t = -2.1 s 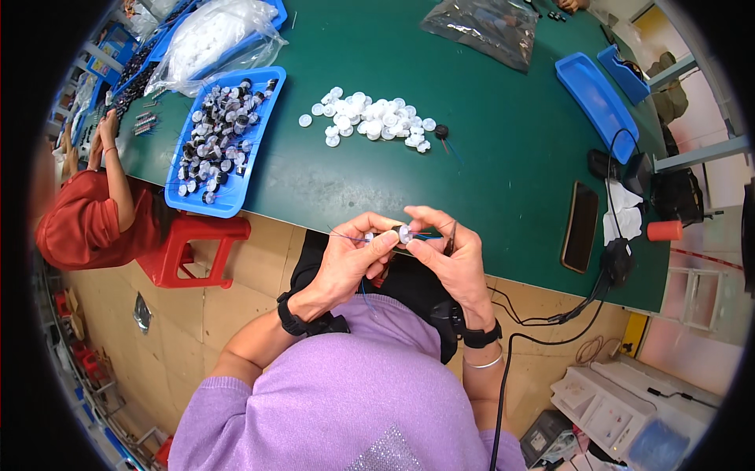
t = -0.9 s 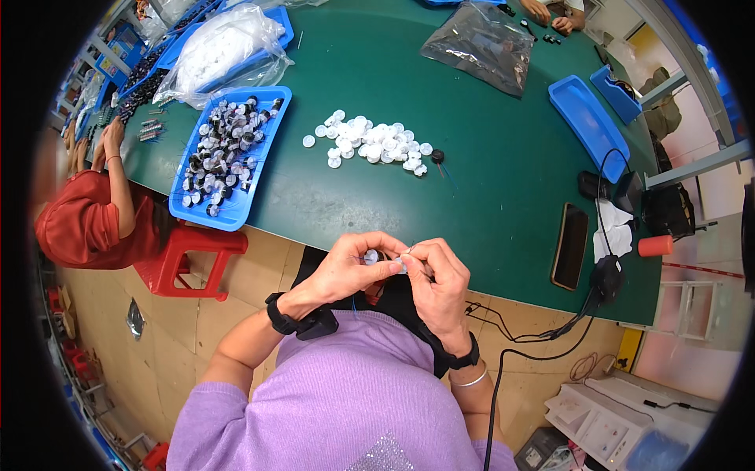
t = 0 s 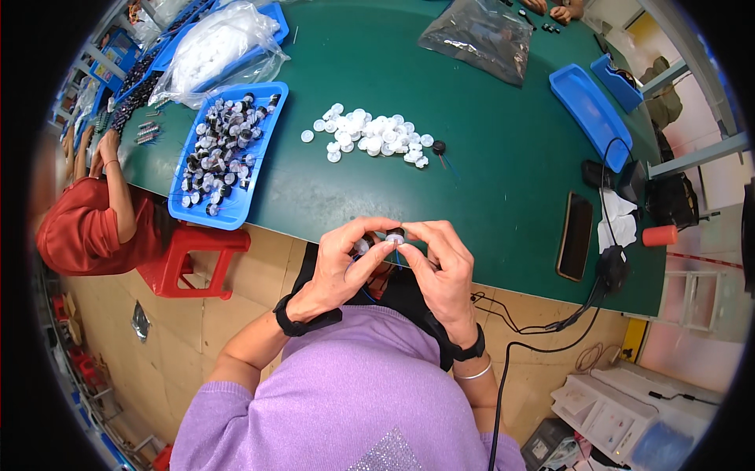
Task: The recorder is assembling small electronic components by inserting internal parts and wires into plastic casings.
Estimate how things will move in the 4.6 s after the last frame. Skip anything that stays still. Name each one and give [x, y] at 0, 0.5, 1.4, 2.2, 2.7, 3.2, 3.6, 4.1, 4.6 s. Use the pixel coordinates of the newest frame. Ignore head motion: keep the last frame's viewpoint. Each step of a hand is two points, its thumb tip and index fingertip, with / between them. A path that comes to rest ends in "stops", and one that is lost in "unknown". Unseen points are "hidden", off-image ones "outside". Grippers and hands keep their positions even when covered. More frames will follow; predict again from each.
black tweezers: [435, 264] [473, 257] [447, 249] [460, 224] [460, 231] [416, 230] [416, 236] [410, 237] [410, 236]
white round plastic cap: hidden hidden hidden hidden [423, 200] [402, 224] [395, 220] stops
black and white wired assembly: [395, 237] [389, 219] hidden hidden hidden hidden hidden hidden hidden
left hand: [390, 246]/[394, 227] [376, 213]/[392, 220] [235, 157]/[224, 133] [419, 168]/[418, 159] [419, 204]/[425, 192] [394, 232]/[405, 218] [388, 230]/[396, 208] [388, 232]/[395, 211] [388, 238]/[396, 213]
right hand: [405, 246]/[409, 229] [435, 235]/[436, 219] [423, 241]/[422, 222] [465, 235]/[464, 227] [461, 245]/[456, 231] [418, 242]/[412, 223] [420, 248]/[418, 232] stops

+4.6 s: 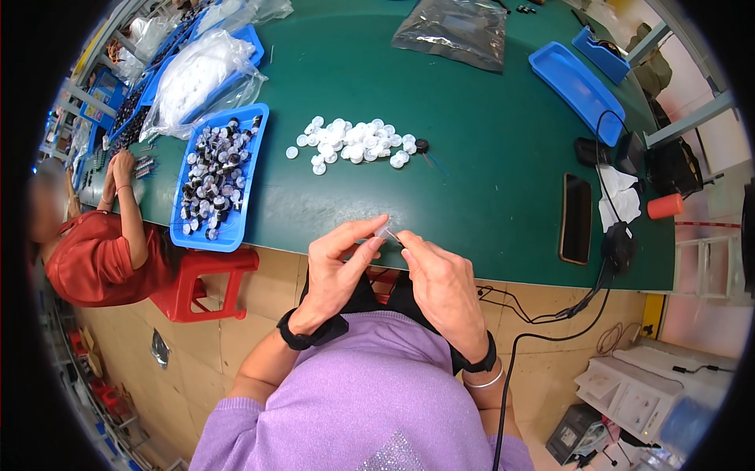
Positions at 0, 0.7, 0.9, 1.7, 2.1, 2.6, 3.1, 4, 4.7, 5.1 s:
black tweezers: [398, 239] [398, 244] [393, 241] [403, 235] [409, 231] [395, 254] [450, 247] [412, 270] [409, 274] [404, 277]
black round wired component: [421, 146] [421, 146] [421, 146] [398, 176] [377, 227] [382, 245] hidden hidden hidden hidden
white round plastic cap: [383, 230] [388, 233] [381, 229] [355, 215] [366, 227] [371, 243] [348, 222] [364, 229] stops
left hand: [378, 243]/[382, 217] [387, 235]/[393, 225] [381, 230]/[385, 220] [347, 210]/[357, 198] [365, 236]/[374, 228] [365, 250]/[369, 247] [337, 220]/[351, 206] [348, 219]/[369, 218] stops
right hand: [410, 254]/[406, 236] [409, 253]/[404, 237] [404, 250]/[399, 238] [400, 193]/[401, 169] [378, 242]/[372, 221] [379, 256]/[388, 245] [416, 252]/[422, 250] [398, 236]/[395, 228] [397, 239]/[398, 232] [395, 241]/[395, 232]

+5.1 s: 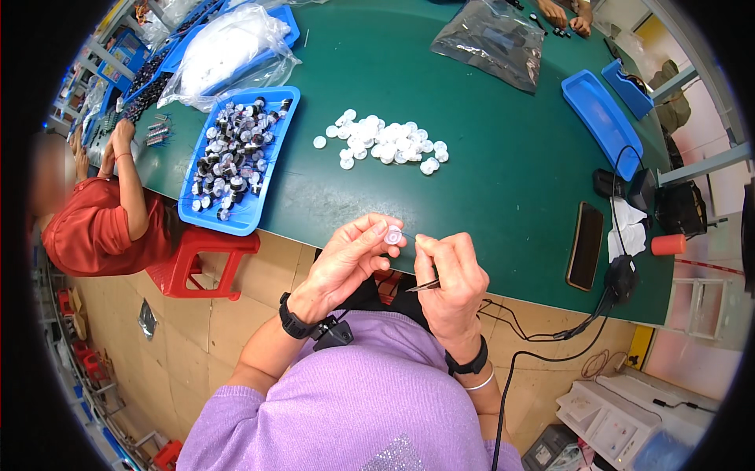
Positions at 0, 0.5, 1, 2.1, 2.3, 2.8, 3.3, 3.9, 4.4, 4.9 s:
black tweezers: [427, 285] [421, 287] [422, 274] [445, 262] [443, 261] [440, 264] [430, 260] [438, 258] [449, 246] [467, 251]
black round wired component: hidden hidden [433, 262] [439, 258] [437, 257] [435, 257] [427, 253] [416, 265] [407, 275] [411, 245]
white round plastic cap: [393, 234] [397, 239] [399, 241] [403, 243] [402, 243] [403, 244] [402, 243] [406, 239] [406, 254] [421, 239]
left hand: [381, 223]/[397, 225] [386, 228]/[400, 229] [390, 231]/[400, 229] [392, 232]/[402, 233] [391, 232]/[401, 234] [392, 233]/[401, 236] [393, 236]/[399, 234] [404, 251]/[403, 235] stops
right hand: [422, 249]/[424, 240] [419, 249]/[419, 243] [413, 247]/[421, 245] [418, 248]/[424, 244] [419, 246]/[423, 243] [418, 247]/[423, 240] [411, 247]/[419, 233] [413, 247]/[425, 247] [414, 252]/[415, 244] [435, 238]/[434, 243]

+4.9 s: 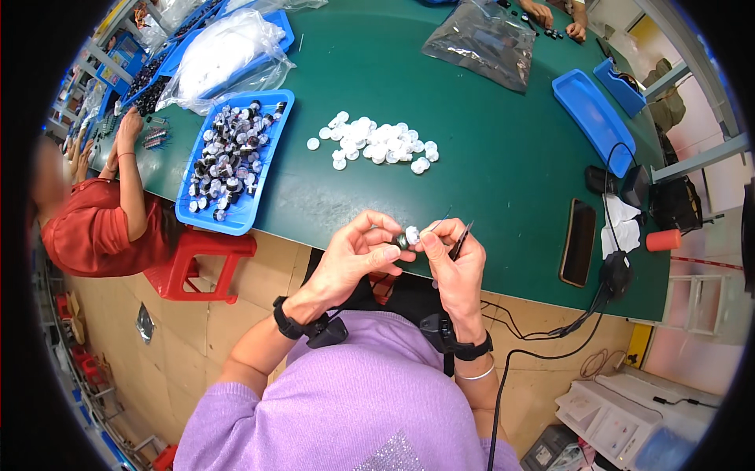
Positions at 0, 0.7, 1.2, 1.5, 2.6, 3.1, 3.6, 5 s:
black tweezers: [458, 246] [460, 250] [459, 253] [455, 257] [449, 255] [444, 256] [464, 256] [443, 257]
white round plastic cap: [412, 235] [417, 244] [415, 245] [413, 247] [409, 241] [406, 251] [410, 243] [397, 239]
left hand: [397, 247]/[398, 228] [392, 249]/[400, 235] [393, 251]/[401, 240] [396, 253]/[400, 240] [396, 243]/[402, 240] [394, 251]/[399, 247] [392, 241]/[401, 245] [389, 248]/[392, 224]
right hand: [425, 234]/[425, 240] [421, 254]/[419, 237] [418, 255]/[418, 238] [416, 258]/[415, 239] [413, 252]/[415, 231] [411, 255]/[409, 246] [422, 254]/[424, 231] [406, 247]/[410, 226]

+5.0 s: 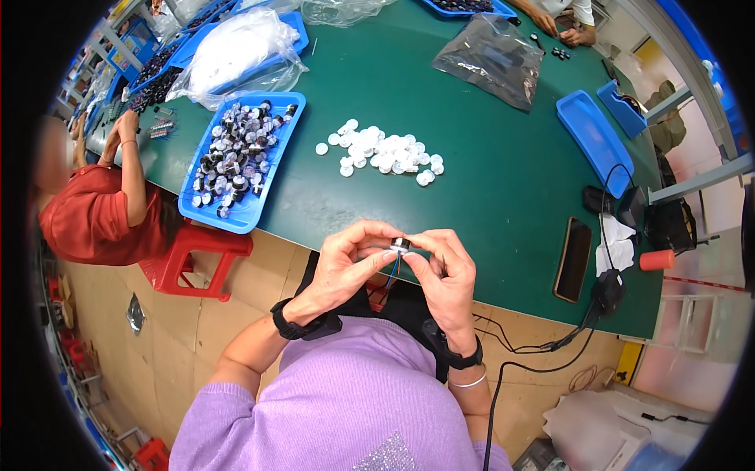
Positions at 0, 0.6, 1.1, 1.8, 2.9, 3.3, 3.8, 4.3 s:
black tweezers: [442, 268] [477, 293] [465, 262] [482, 244] [469, 237] [480, 234] [471, 236] [470, 231]
black round wired component: [400, 243] [367, 234] hidden hidden hidden hidden hidden hidden
white round plastic cap: [399, 250] [370, 235] hidden hidden hidden hidden hidden hidden
left hand: [390, 258]/[395, 235] [360, 239]/[356, 224] [241, 185]/[225, 161] [320, 316]/[302, 293] [423, 260]/[427, 247] [413, 350]/[417, 345] [296, 300]/[311, 296] [281, 330]/[292, 330]
right hand: [407, 258]/[413, 238] [445, 265]/[444, 267] [452, 262]/[448, 261] [471, 250]/[459, 242] [457, 238]/[467, 234] [474, 244]/[484, 236] [470, 250]/[479, 238] [469, 246]/[481, 231]

